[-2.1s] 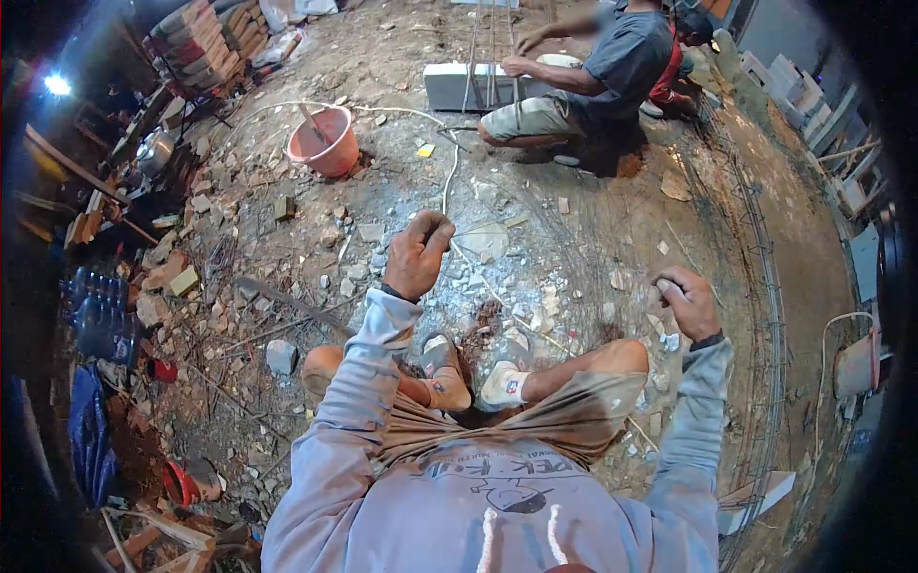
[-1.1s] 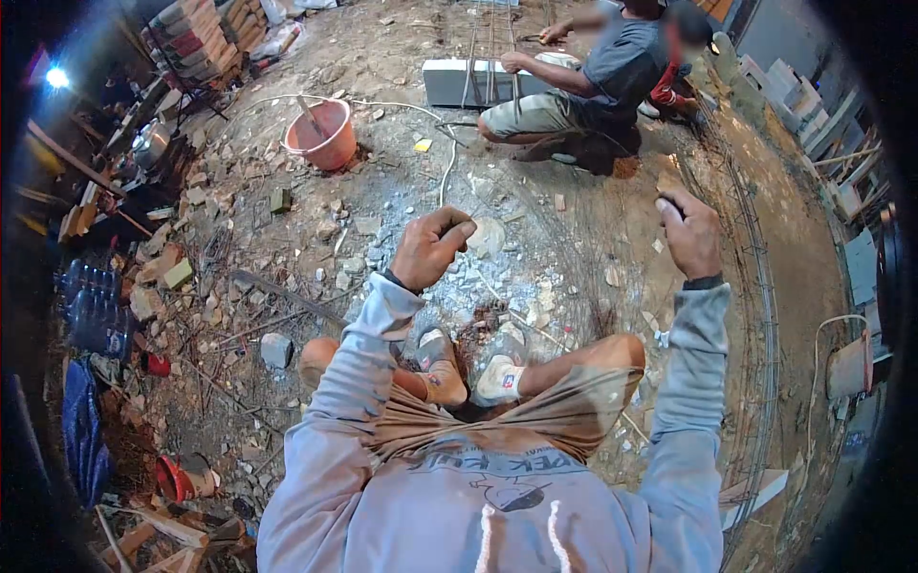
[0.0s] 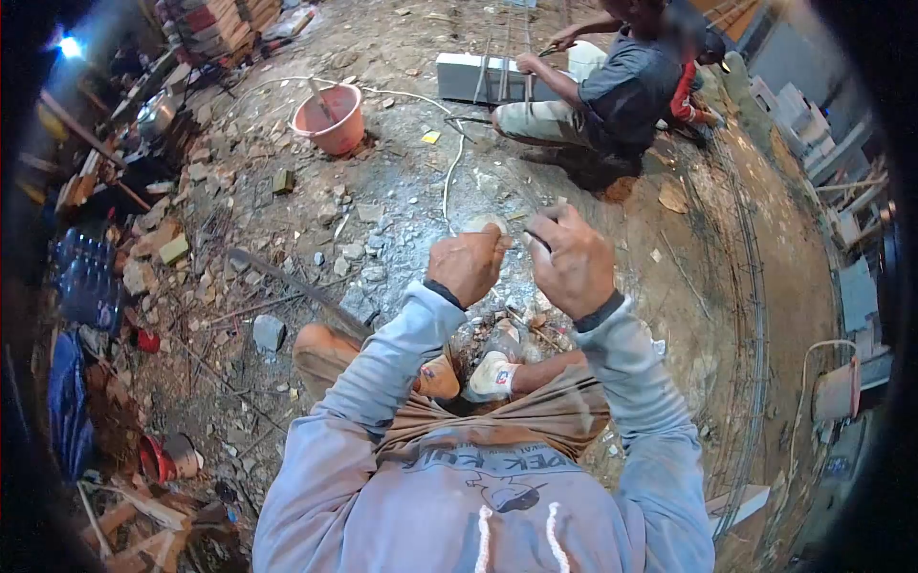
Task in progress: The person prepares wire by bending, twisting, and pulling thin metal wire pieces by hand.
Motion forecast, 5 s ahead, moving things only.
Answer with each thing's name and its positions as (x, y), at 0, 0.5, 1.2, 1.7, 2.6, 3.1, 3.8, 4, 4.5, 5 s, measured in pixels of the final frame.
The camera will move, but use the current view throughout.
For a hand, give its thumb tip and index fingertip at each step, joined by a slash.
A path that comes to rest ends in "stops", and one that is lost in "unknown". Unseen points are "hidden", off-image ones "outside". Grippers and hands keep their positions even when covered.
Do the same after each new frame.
thin metal wire: (516, 225) (521, 284) (512, 294) (512, 301) (505, 309) (513, 310) (509, 307) (509, 303) (505, 304) (494, 305)
left hand: (508, 241)/(490, 244) (516, 284)/(502, 283) (507, 302)/(499, 298) (502, 313)/(498, 302) (498, 301)/(494, 317) (502, 309)/(497, 307) (505, 301)/(492, 315) (502, 296)/(492, 311) (503, 298)/(494, 315) (488, 298)/(479, 314)
right hand: (539, 237)/(536, 225) (535, 297)/(535, 295) (524, 303)/(521, 295) (520, 312)/(519, 306) (511, 336)/(509, 329) (517, 330)/(517, 324) (512, 325)/(516, 320) (511, 329)/(513, 323) (509, 321)/(506, 311) (501, 332)/(498, 317)

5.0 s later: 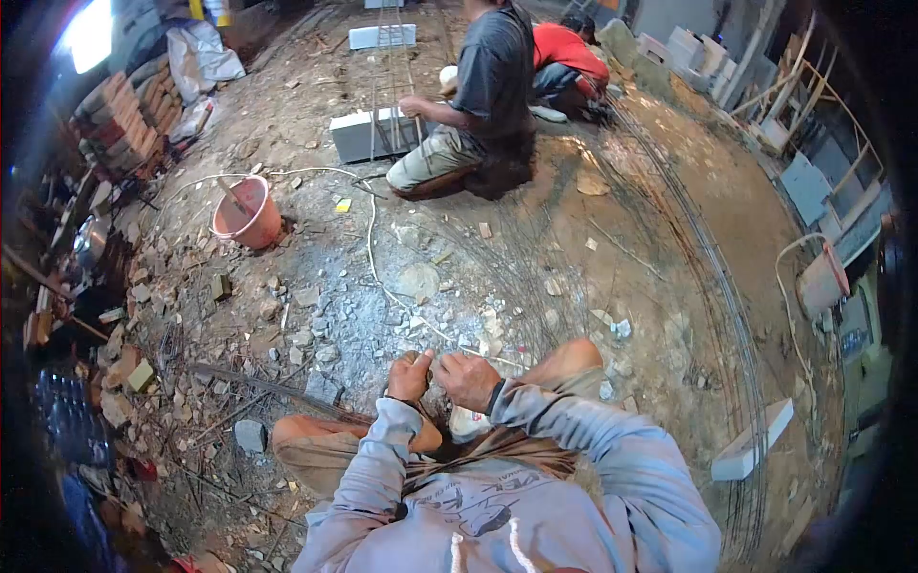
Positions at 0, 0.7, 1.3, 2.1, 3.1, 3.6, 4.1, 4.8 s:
thin metal wire: (435, 357) (427, 350) (418, 359) (447, 371) (510, 381) (495, 367) (451, 335) (396, 374)
left hand: (428, 351)/(426, 368) (420, 344)/(416, 362) (406, 345)/(406, 362) (434, 355)/(436, 373) (467, 344)/(464, 361) (426, 341)/(421, 352) (359, 307)/(360, 322) (296, 293)/(299, 303)
right hand: (448, 380)/(440, 367) (443, 375)/(439, 364) (431, 390)/(435, 387) (466, 394)/(459, 388) (576, 424)/(574, 424) (586, 413)/(584, 410) (577, 378)/(577, 380) (540, 461)/(527, 458)

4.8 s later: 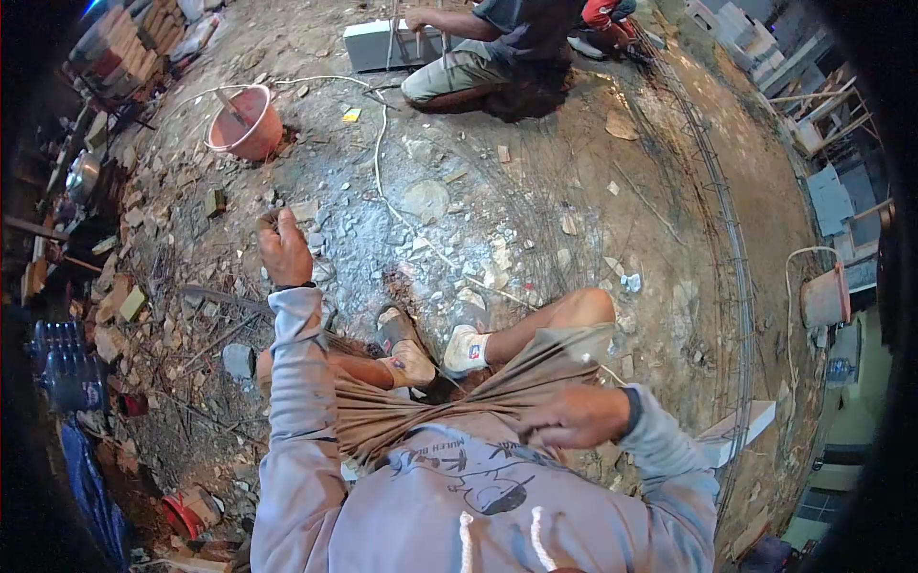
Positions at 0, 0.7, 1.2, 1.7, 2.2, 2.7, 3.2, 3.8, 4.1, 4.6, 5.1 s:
thin metal wire: (394, 315) (393, 258) (374, 275) (361, 299) (344, 306) (338, 318) (367, 267) (343, 280) (334, 337) (148, 293) (149, 324)
left hand: (285, 211)/(288, 223) (225, 236)/(221, 242) (205, 244)/(206, 257) (183, 247)/(181, 258) (179, 250)/(181, 251) (178, 256)/(172, 259) (183, 252)/(176, 255) (166, 254)/(173, 263) (158, 273)/(160, 268) (154, 287)/(149, 293) (145, 313)/(151, 316)
right hand: (546, 434)/(533, 428) (570, 328)/(566, 321) (575, 347)/(545, 323) (570, 374)/(554, 377) (528, 354)/(529, 348) (513, 406)/(512, 397) (548, 312)/(549, 304) (557, 335)/(549, 328) (611, 422)/(590, 415) (591, 403)/(570, 399) (593, 415)/(581, 418)

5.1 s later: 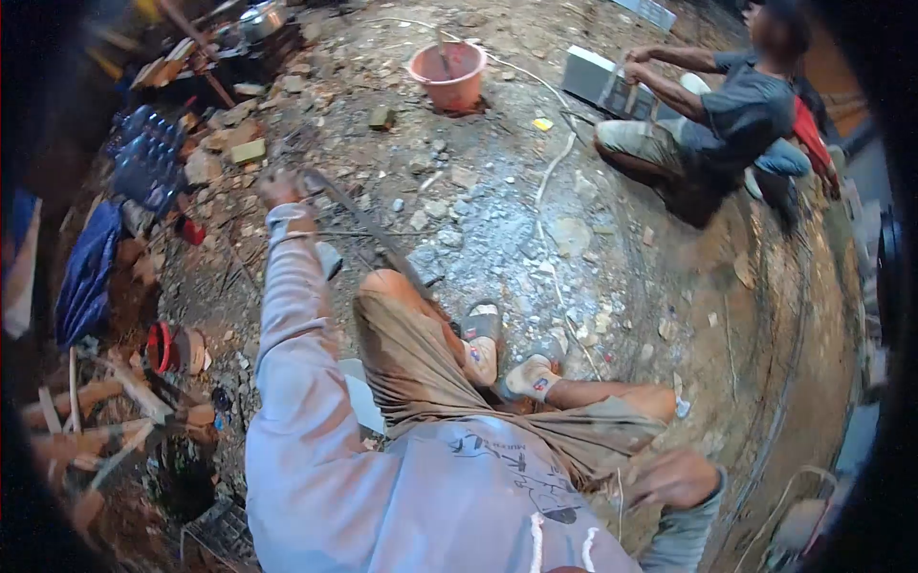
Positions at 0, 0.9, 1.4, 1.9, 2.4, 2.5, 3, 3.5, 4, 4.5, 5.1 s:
thin metal wire: (280, 175) (280, 200) (285, 191) (273, 223) (269, 228) (262, 230) (281, 217) hidden hidden hidden hidden
left hand: (284, 163)/(286, 170) (285, 171)/(286, 184) (292, 167)/(290, 180) (278, 195)/(277, 205) (273, 214)/(276, 221) (267, 213)/(277, 216) (268, 201)/(278, 209) (425, 145)/(418, 144) (477, 318)/(473, 324) (488, 318)/(472, 325) (489, 310)/(484, 313)
right hand: (647, 479)/(634, 478) (680, 407)/(679, 394) (757, 425)/(753, 412) (638, 502)/(629, 493) (683, 418)/(686, 409) (644, 458)/(645, 447) (718, 427)/(711, 422) (663, 449)/(657, 451) (677, 375)/(680, 373) (515, 306)/(516, 299) (511, 317)/(512, 310)

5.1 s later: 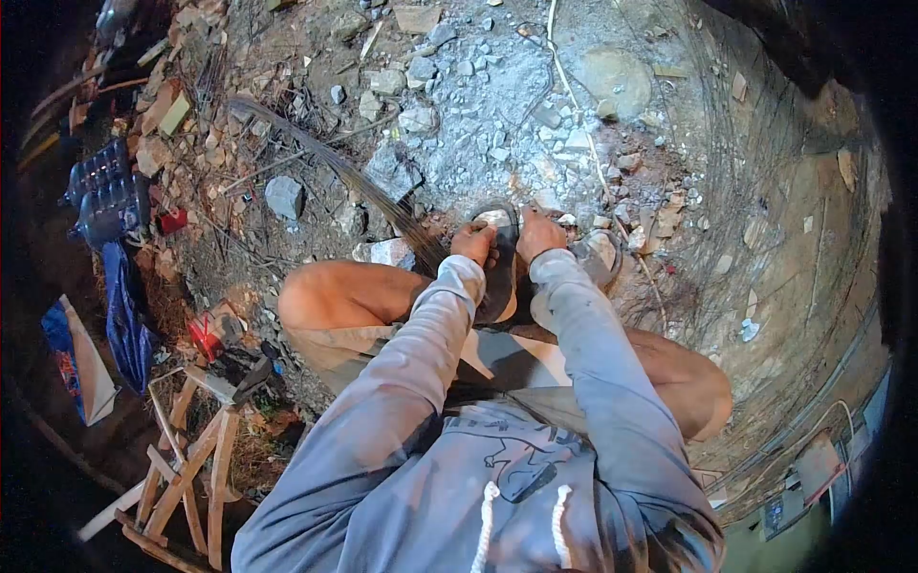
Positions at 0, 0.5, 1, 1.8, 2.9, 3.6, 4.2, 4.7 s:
thin metal wire: (508, 222) (508, 228) (505, 247) (495, 279) (519, 281) (476, 278) (622, 387) (558, 386)
left hand: (493, 225)/(489, 226) (491, 225)/(490, 221) (488, 225)/(498, 227) (469, 257)/(477, 249) (482, 279)/(493, 275) (418, 241)/(416, 244) (579, 389)/(556, 369) (547, 339)/(527, 326)
right hand: (528, 232)/(529, 217) (525, 238)/(525, 228) (523, 269)/(522, 257) (517, 319)/(525, 294) (547, 288)/(558, 285) (532, 327)/(524, 313) (642, 409)/(649, 396) (564, 448)/(565, 437)

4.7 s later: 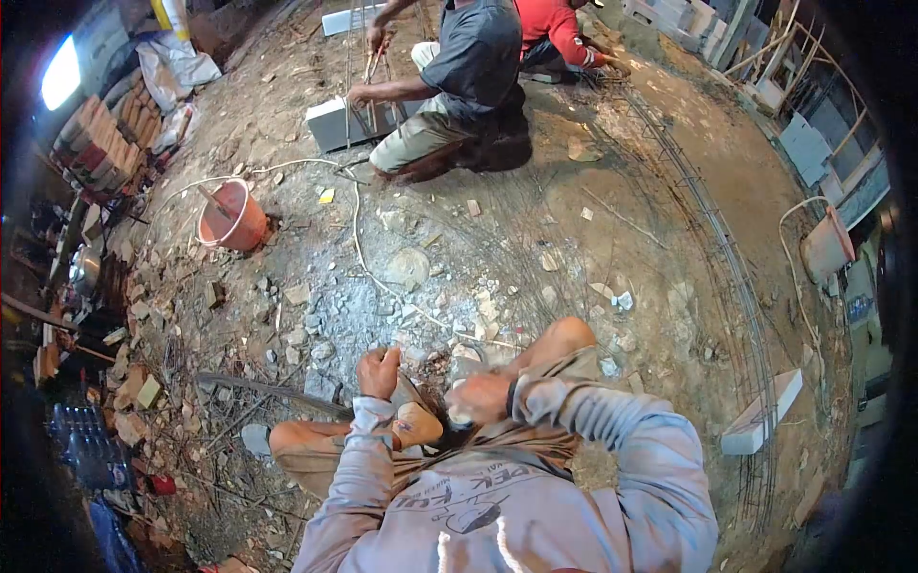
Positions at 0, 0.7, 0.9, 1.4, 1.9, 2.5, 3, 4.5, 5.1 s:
thin metal wire: (423, 370) (415, 336) (395, 384) (377, 398) (386, 403) (449, 336) (455, 344) (349, 347) (356, 348)
left hand: (396, 350)/(395, 362) (369, 351)/(373, 365) (352, 353)/(354, 364) (345, 359)/(345, 359) (349, 367)/(352, 380) (382, 347)/(385, 359) (361, 324)/(365, 338) (219, 331)/(224, 336) (230, 347)/(230, 350)
right hand: (466, 403)/(460, 397) (459, 348)/(458, 343) (461, 413)/(463, 409) (425, 442)/(429, 438) (437, 441)/(436, 438) (566, 310)/(560, 302) (580, 373)/(572, 371) (508, 359)/(502, 363) (515, 360)/(511, 354)

